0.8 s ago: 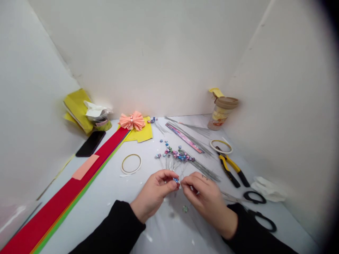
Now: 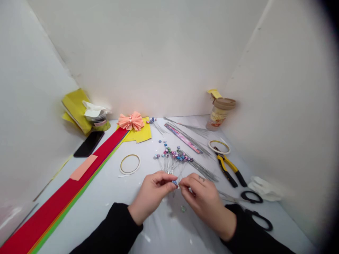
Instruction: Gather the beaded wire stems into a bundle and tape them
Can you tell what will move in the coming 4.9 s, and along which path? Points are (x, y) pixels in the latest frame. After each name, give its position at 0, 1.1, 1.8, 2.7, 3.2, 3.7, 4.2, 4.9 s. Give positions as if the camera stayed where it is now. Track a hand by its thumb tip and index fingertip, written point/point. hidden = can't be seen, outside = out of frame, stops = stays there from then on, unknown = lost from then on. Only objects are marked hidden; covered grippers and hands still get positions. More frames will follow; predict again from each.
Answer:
left hand: (179, 185)/(177, 180) (175, 184)/(176, 178) (177, 186)/(178, 182) (175, 186)/(176, 182) (176, 187)/(177, 182) (174, 186)/(176, 180) (172, 185)/(174, 190) (169, 188)/(175, 190)

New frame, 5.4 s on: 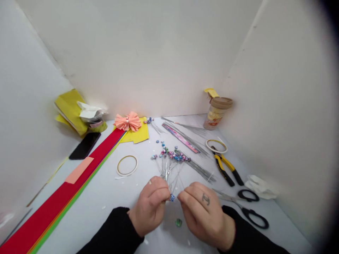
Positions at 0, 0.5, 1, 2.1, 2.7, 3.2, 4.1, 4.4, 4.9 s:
wire stems with blue and green beads: (175, 198) (175, 196) (175, 197) (181, 171) (172, 180) (172, 183) (175, 187) (180, 193) (177, 190)
left hand: (161, 194)/(171, 201) (162, 192)/(173, 199) (163, 193)/(174, 202) (172, 183)/(174, 180) (173, 183)/(173, 192) (172, 183)/(171, 189) (175, 189)/(173, 194) (181, 198)/(178, 205) (164, 181)/(169, 178)
right hand: (186, 199)/(176, 199) (184, 195)/(176, 194) (185, 197)/(173, 195) (187, 168)/(189, 163) (181, 174)/(180, 179) (170, 187)/(175, 187) (179, 180)/(181, 179) (176, 185)/(182, 193) (176, 192)/(184, 198)

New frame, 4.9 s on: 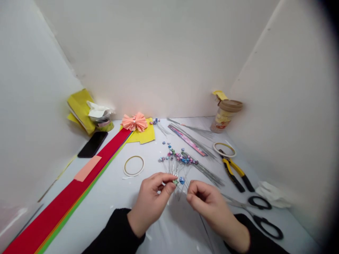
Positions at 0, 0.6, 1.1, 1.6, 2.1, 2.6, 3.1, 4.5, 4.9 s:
wire stems with blue and green beads: (187, 193) (185, 192) (183, 191) (192, 183) (181, 188) (188, 187) (183, 185) (188, 218) (188, 218)
white tape roll with yellow core: (133, 165) (133, 165) (133, 165) (133, 165) (133, 165) (133, 165) (133, 165) (147, 155) (172, 173)
left hand: (174, 183)/(178, 180) (183, 186)/(179, 183) (184, 186)/(180, 190) (185, 190)/(181, 194) (181, 187)/(175, 189) (176, 179)/(174, 184) (178, 185)/(177, 186) (145, 165)/(148, 166) (169, 186)/(172, 185)
right hand: (186, 195)/(193, 202) (182, 190)/(188, 194) (181, 190)/(189, 196) (199, 190)/(196, 192) (188, 193)/(184, 192) (184, 187)/(188, 191) (184, 189)/(187, 192) (188, 206)/(183, 207) (189, 181)/(186, 180)

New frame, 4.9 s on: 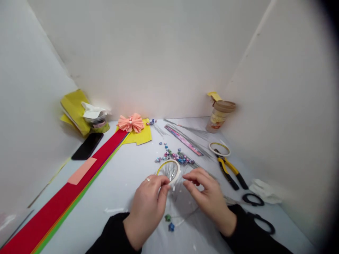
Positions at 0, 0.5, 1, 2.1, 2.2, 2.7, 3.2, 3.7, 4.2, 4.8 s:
white tape roll with yellow core: (168, 174) (162, 163) (172, 171) (182, 179) (182, 179) (182, 180) (180, 177) (180, 185) (168, 180) (155, 170)
left hand: (166, 186)/(169, 186) (159, 178)/(163, 178) (166, 187)/(173, 186) (175, 196)/(186, 195) (174, 195)/(185, 195) (174, 196)/(186, 195) (171, 195)/(183, 194) (179, 198)/(186, 198) (175, 196)/(180, 196) (156, 176)/(157, 182)
right hand: (186, 181)/(182, 180) (193, 176)/(188, 174) (188, 178)/(191, 186) (197, 189)/(192, 190) (198, 187)/(195, 189) (203, 193)/(196, 191) (200, 185)/(194, 183) (193, 196)/(186, 193) (188, 200)/(185, 198) (195, 198)/(191, 202)

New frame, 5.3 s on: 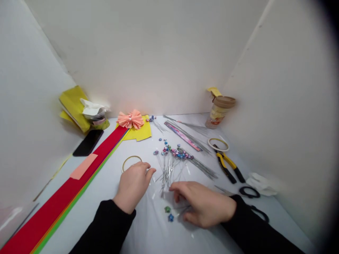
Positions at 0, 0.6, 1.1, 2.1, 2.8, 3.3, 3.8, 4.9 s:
wire stems with blue and green beads: (183, 210) (183, 203) (184, 181) (173, 182) (182, 194) (182, 199) (182, 197) (179, 189)
left hand: (152, 168)/(150, 170) (152, 162)/(151, 168) (175, 181)/(175, 180) (172, 178)/(170, 184) (179, 195)/(182, 203) (181, 199)/(183, 211) (179, 197)/(180, 209) (177, 189)/(179, 196)
right hand: (189, 211)/(171, 196) (188, 198)/(178, 192) (180, 178)/(191, 170) (178, 177)/(182, 174) (186, 187)/(185, 196) (187, 193)/(187, 197) (189, 194)/(186, 198) (182, 185)/(181, 186)

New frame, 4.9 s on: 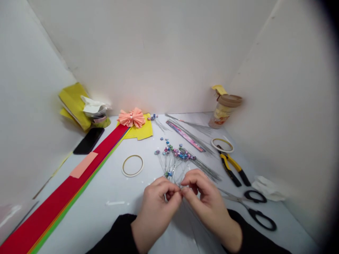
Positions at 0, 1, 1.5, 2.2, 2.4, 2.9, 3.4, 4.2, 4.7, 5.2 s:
left hand: (178, 192)/(181, 199) (175, 187)/(179, 193) (176, 190)/(181, 194) (175, 187)/(178, 193) (172, 184)/(179, 188) (163, 187)/(182, 189) (170, 187)/(178, 191) (172, 189)/(175, 192) (140, 160)/(140, 153) (176, 186)/(180, 189)
right hand: (184, 187)/(183, 189) (185, 187)/(181, 189) (186, 186)/(183, 194) (183, 187)/(181, 193) (184, 185)/(185, 194) (182, 191)/(186, 201) (183, 192)/(186, 201) (185, 190)/(186, 199) (188, 183)/(189, 192) (185, 189)/(183, 195)

